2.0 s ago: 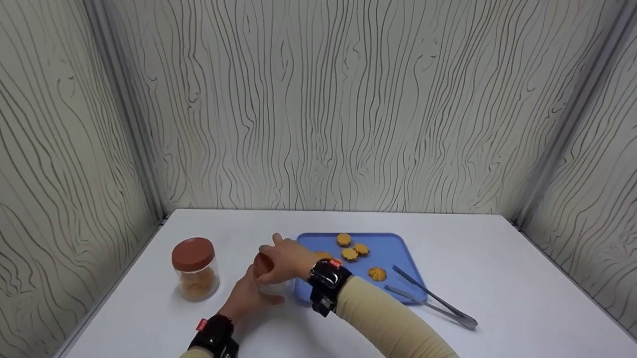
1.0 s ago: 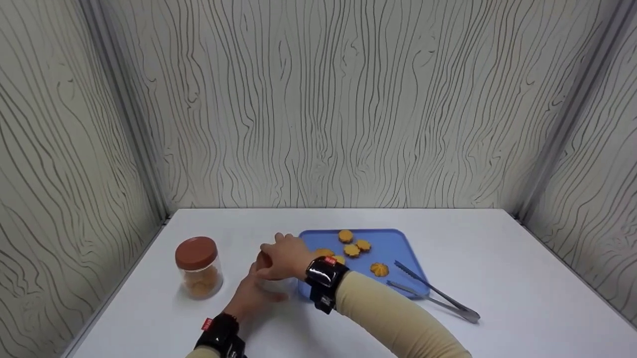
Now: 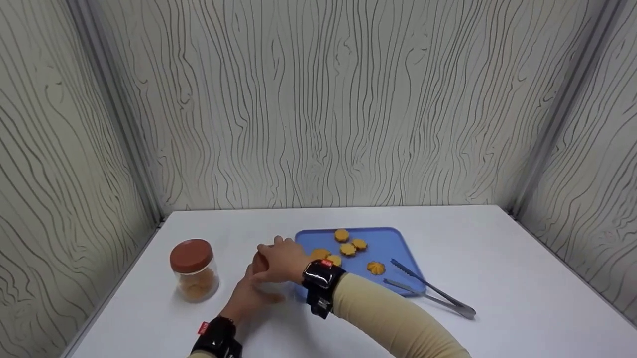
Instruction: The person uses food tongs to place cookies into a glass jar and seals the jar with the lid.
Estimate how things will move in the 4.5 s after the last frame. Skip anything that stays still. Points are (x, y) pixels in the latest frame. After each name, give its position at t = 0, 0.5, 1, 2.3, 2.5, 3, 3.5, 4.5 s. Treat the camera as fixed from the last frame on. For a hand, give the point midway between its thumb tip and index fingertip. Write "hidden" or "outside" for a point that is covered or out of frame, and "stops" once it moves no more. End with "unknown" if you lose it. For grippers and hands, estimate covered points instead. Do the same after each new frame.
red-brown jar lid: (269, 262) (269, 263) (297, 247) (366, 241) (377, 239) (397, 239) (417, 243) (437, 256)
right hand: (263, 272) (268, 277) (295, 257) (362, 249) (373, 247) (392, 246) (411, 248) (432, 260)

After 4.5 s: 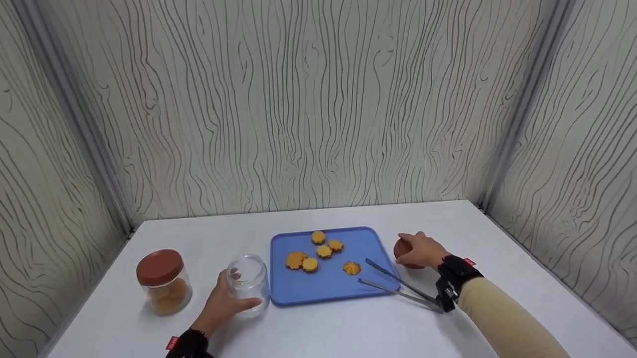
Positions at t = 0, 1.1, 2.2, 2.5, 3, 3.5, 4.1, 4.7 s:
red-brown jar lid: (410, 253) (415, 266) stops
metal food tongs: (402, 287) (402, 287) (402, 287) (402, 287) (402, 287) (403, 288) (394, 284) (383, 280)
right hand: (405, 257) (410, 271) (410, 273) (410, 283) (411, 301) (416, 308) (406, 299) (396, 296)

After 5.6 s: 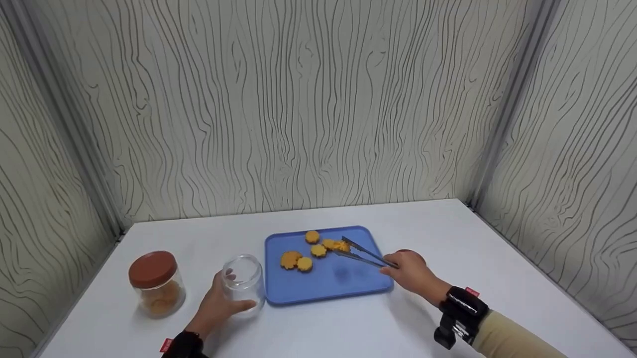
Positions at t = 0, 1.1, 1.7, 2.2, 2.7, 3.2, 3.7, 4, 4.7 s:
metal food tongs: (379, 262) (361, 252) (339, 253) (316, 253) (296, 257) (286, 264) (283, 265) (290, 263) (324, 262)
swirled orange cookie: (340, 247) (319, 236) (297, 236) (274, 239) (255, 246) (244, 254) (242, 272) (247, 300) (247, 300)
right hand: (393, 279) (370, 269) (348, 270) (328, 272) (309, 276) (299, 282) (294, 285) (298, 277) (329, 275)

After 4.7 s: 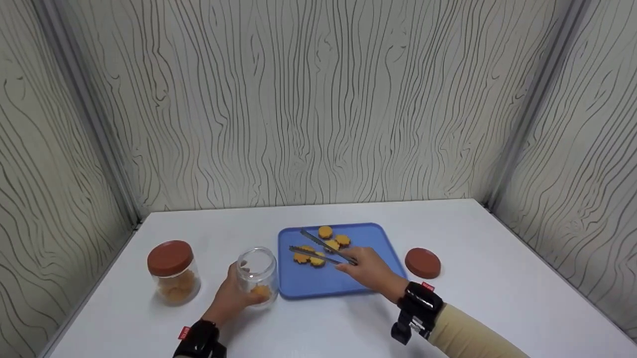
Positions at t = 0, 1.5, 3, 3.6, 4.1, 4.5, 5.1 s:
metal food tongs: (337, 258) (351, 270) (357, 262) (356, 256) (348, 255) (337, 252) (320, 254)
round yellow cookie: (317, 261) (317, 258) (324, 245) (322, 237) (312, 236) (300, 235) (281, 237)
right hand: (343, 271) (359, 288) (367, 280) (365, 274) (355, 270) (345, 270) (333, 274)

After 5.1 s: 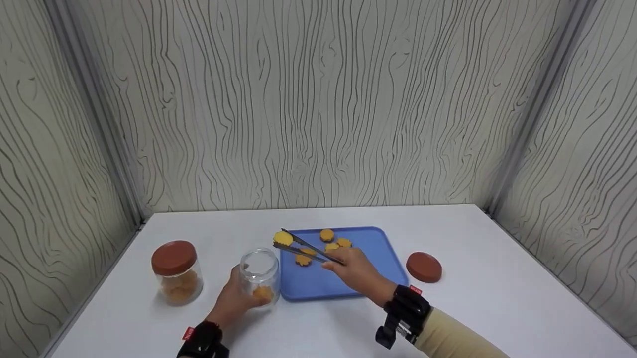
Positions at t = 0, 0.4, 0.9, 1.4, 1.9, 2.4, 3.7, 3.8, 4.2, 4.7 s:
metal food tongs: (322, 257) (313, 258) (302, 262) (313, 261) (335, 264) (343, 268) stops
round yellow cookie: (284, 239) (273, 242) (260, 248) (263, 289) stops
right hand: (335, 276) (324, 277) (310, 283) (321, 280) (341, 282) (351, 285) (346, 285) stops

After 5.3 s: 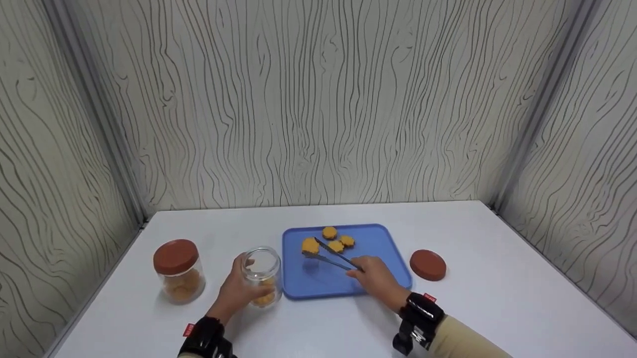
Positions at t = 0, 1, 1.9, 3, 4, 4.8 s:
metal food tongs: (350, 266) (344, 258) (317, 261) (309, 262) (337, 262) (344, 264)
scalloped orange cookie: (311, 246) (302, 236) (270, 242) (265, 286) stops
right hand: (355, 281) (348, 271) (324, 272) (316, 275) (342, 272) (346, 275)

